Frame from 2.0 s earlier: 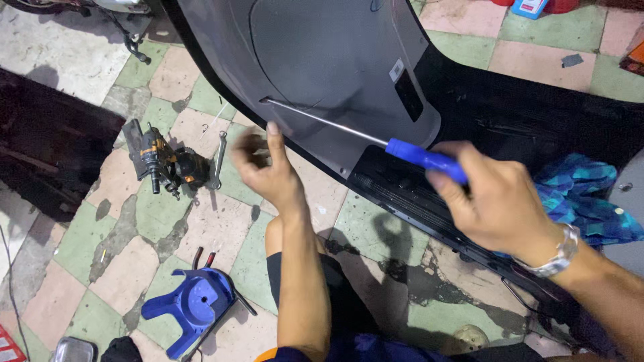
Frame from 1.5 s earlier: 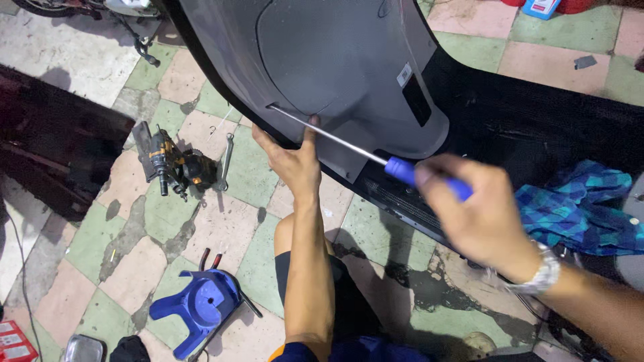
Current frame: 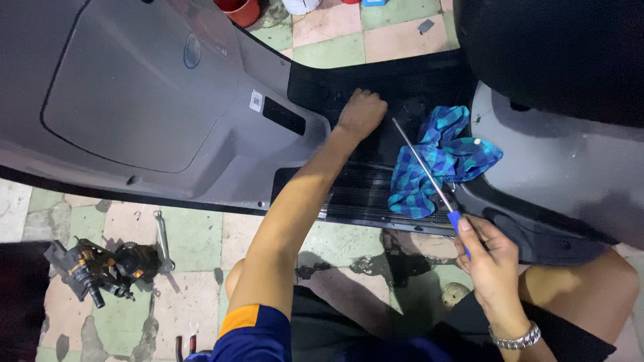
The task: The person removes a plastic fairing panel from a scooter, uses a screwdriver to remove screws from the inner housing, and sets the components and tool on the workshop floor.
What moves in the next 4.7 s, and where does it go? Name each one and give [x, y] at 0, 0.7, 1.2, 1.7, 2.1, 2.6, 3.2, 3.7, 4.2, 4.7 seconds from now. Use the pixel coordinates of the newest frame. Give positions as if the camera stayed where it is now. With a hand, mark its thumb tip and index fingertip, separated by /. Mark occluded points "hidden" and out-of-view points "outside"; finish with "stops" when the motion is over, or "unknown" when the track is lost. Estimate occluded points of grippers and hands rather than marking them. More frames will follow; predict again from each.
blue-handled screwdriver: [450, 213] [437, 217] hidden hidden hidden hidden hidden hidden hidden hidden
left hand: [378, 111]/[375, 113] [346, 149]/[352, 144] outside unknown

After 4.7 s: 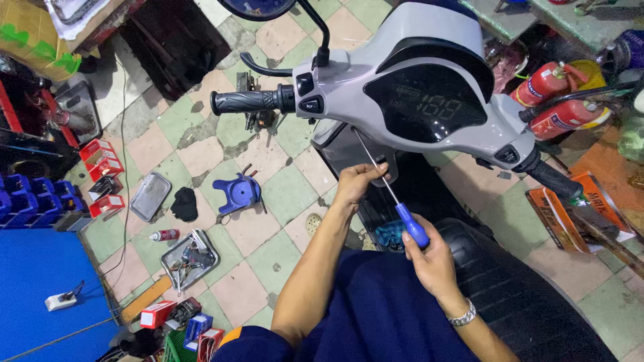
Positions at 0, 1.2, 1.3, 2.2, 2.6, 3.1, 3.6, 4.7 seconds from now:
blue-handled screwdriver: [399, 205] [400, 200] [399, 202] [398, 199] [400, 198] [398, 197] [395, 247] [383, 252]
left hand: [384, 166]/[384, 172] [383, 166]/[383, 170] [386, 164]/[383, 170] [383, 164]/[385, 170] [385, 161]/[383, 169] [368, 157]/[372, 172] [332, 183]/[339, 177] [327, 177]/[335, 168]
right hand: [402, 235]/[407, 216] [417, 234]/[431, 209] [405, 240]/[420, 216] [406, 237]/[417, 208] [424, 218]/[409, 214] [422, 208]/[399, 217] [412, 264]/[400, 267] [402, 267]/[387, 273]

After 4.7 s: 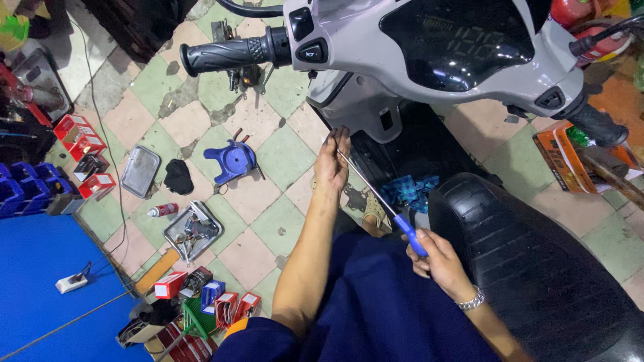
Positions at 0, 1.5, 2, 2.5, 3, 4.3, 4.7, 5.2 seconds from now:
blue-handled screwdriver: [396, 217] [372, 175] [372, 169] [368, 171] [367, 172] [387, 181] [379, 174] [377, 158]
left hand: [329, 139]/[337, 128] [328, 113]/[334, 112] [334, 118]/[337, 113] [334, 118]/[338, 114] [333, 117]/[337, 114] [334, 130]/[345, 126] [354, 152]/[366, 143] [350, 139]/[361, 128]
right hand: [421, 233]/[404, 240] [379, 193]/[380, 185] [377, 187]/[380, 179] [373, 189]/[376, 181] [371, 190]/[373, 183] [394, 193]/[400, 193] [386, 183]/[394, 185] [387, 173]/[395, 172]

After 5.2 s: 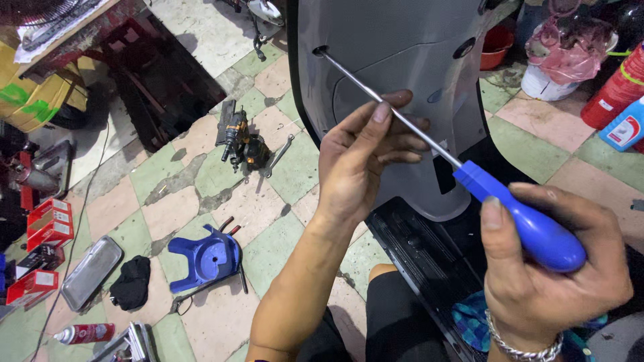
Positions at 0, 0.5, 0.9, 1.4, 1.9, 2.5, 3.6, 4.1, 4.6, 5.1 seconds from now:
blue-handled screwdriver: [463, 170] [479, 138] [490, 113] [482, 144] [465, 165] [463, 176] [469, 170] [468, 159] [463, 188] [346, 337]
left hand: [378, 111]/[406, 97] [405, 101]/[414, 103] [415, 73]/[414, 100] [427, 120]/[419, 147] [421, 128]/[412, 155] [416, 94]/[407, 129] [401, 63]/[393, 105] [385, 61]/[379, 96] [349, 82]/[340, 110] unknown
right hand: [500, 220]/[530, 215] [531, 213]/[576, 199] [613, 142]/outside outside outside/[576, 185] [582, 206]/[532, 247] [557, 211]/[496, 256] [572, 198]/[526, 243] [544, 209]/[524, 254] outside

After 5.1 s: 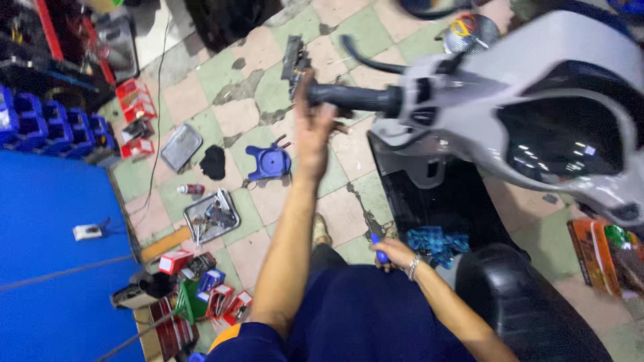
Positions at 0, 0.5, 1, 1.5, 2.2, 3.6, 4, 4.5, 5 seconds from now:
blue-handled screwdriver: [374, 237] [308, 186] [320, 125] [318, 103] [384, 64] [302, 71] [275, 115] [275, 113] [250, 153]
silver ring wrench: hidden [324, 85] [324, 85] [326, 84] [446, 18] [277, 58] [270, 136] [268, 139] [225, 161]
red and yellow scissors: [465, 28] [465, 28] [465, 28] [465, 28] [465, 28] [284, 73] [290, 145] [290, 143] [237, 173]
red-handled pliers: [282, 142] [282, 142] [282, 142] [282, 142] [282, 142] [282, 142] [282, 142] [277, 142] [238, 165]
left hand: [329, 106]/[319, 81] [269, 181]/[275, 181] [287, 122]/[289, 124] [328, 101]/[327, 93] [438, 33]/[442, 32] [288, 67]/[290, 73] [281, 135]/[289, 143] [279, 137]/[283, 141] [240, 162]/[244, 166]
right hand: [375, 248]/[376, 255] [299, 183]/[301, 191] [313, 121]/[306, 125] [328, 91]/[322, 106] [378, 56]/[373, 61] [293, 74]/[295, 77] [268, 118]/[271, 123] [269, 121]/[274, 122] [248, 157]/[249, 160]

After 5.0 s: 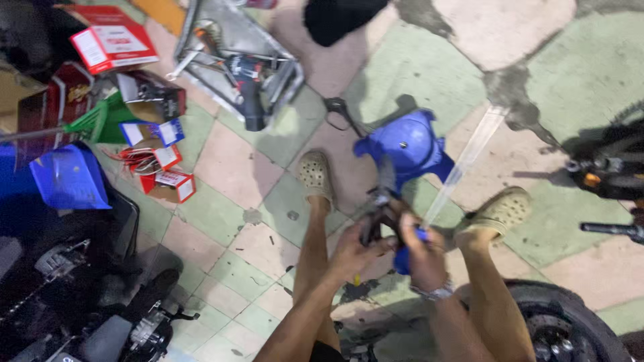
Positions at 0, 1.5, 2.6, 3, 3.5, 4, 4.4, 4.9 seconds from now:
blue-handled screwdriver: [425, 229] [351, 133] [228, 48] [276, 122] [454, 215] outside [642, 273] [627, 273]
silver ring wrench: [380, 206] [169, 68] [169, 64] hidden hidden hidden hidden hidden
red and yellow scissors: [364, 256] [221, 89] [227, 83] stops
red-handled pliers: [382, 216] [202, 73] hidden hidden hidden hidden hidden hidden
dark cordless drill with red accents: [247, 85] [247, 85] [204, 99] [234, 98] [233, 84] stops
orange and black impact wrench: outside outside outside outside outside outside [638, 233] outside
long dark socket: [606, 228] [606, 228] [606, 228] [606, 228] [606, 228] [608, 228] [514, 229] [379, 237]
left hand: [393, 243]/[386, 231] [222, 93]/[203, 81] [193, 137]/[180, 119] [225, 129]/[210, 110] [355, 197]/[356, 190] [631, 241]/[612, 224] [529, 241]/[509, 240] [390, 235]/[381, 237]
right hand: [410, 222]/[406, 231] [345, 141]/[354, 135] [217, 53]/[230, 47] [264, 119]/[267, 122] [449, 204]/[445, 205] outside outside/[637, 238] outside/[643, 254]

